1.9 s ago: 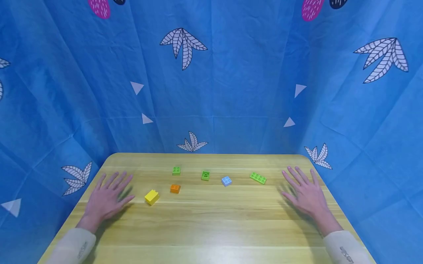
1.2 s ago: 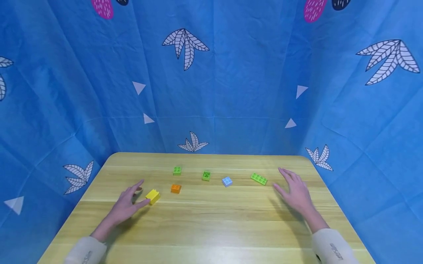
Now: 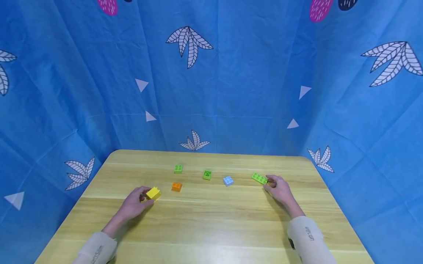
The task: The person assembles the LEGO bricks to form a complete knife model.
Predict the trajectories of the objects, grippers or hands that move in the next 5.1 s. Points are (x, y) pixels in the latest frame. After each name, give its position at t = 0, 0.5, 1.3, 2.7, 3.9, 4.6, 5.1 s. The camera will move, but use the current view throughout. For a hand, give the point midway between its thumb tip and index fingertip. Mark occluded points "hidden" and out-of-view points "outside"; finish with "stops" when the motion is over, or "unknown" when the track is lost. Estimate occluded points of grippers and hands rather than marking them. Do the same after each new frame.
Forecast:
tall yellow LEGO brick: (154, 194) (154, 194) (154, 194) (161, 195) (204, 210) (208, 218) (210, 222)
left hand: (155, 194) (155, 195) (155, 195) (163, 197) (207, 209) (211, 219) (212, 223)

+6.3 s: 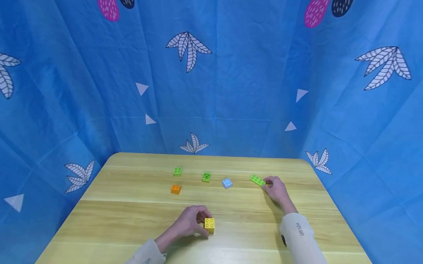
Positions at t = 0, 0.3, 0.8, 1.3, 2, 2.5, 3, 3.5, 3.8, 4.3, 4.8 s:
long green LEGO brick: (258, 180) (258, 181) (257, 181) (257, 181) (245, 181) (232, 190) (219, 203) (212, 212) (210, 215) (210, 219) (209, 220)
left hand: (211, 226) (210, 226) (209, 225) (210, 224) (209, 216) (206, 204) (208, 203) (209, 209) (209, 213) (209, 218) (208, 221)
right hand: (264, 183) (264, 182) (262, 182) (262, 182) (250, 183) (238, 191) (226, 204) (219, 213) (217, 215) (215, 218) (213, 220)

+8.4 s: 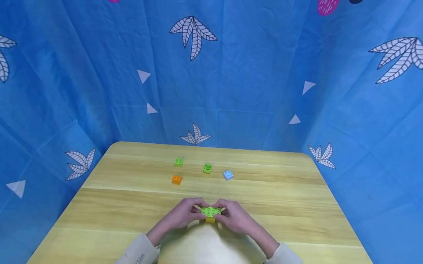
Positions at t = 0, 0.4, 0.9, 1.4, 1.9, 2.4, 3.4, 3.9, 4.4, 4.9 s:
right hand: (214, 212) (214, 214) (214, 213) (217, 211) (218, 210) (217, 210) (225, 189) (229, 174) (229, 176) (228, 178)

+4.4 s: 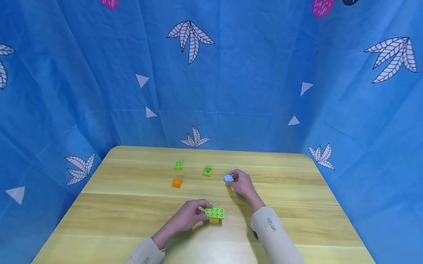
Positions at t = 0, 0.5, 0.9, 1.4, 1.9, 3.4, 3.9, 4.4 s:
light blue square LEGO brick: (229, 178) (227, 181) (224, 187) (223, 196) (218, 207) (216, 211) stops
right hand: (229, 178) (228, 180) (225, 186) (223, 195) (218, 204) (216, 210) stops

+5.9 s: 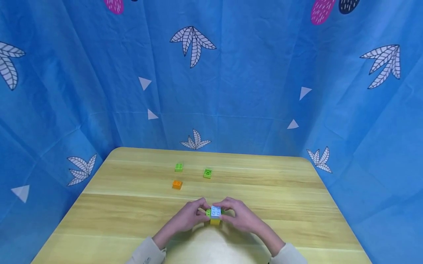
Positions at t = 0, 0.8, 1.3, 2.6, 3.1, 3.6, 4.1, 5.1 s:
green square LEGO brick: (179, 167) (179, 167) (179, 167) (179, 167) (179, 167) (179, 167) (182, 170) (197, 169)
left hand: (211, 215) (211, 215) (211, 215) (191, 175) (175, 164) (180, 165) (184, 170) (200, 169)

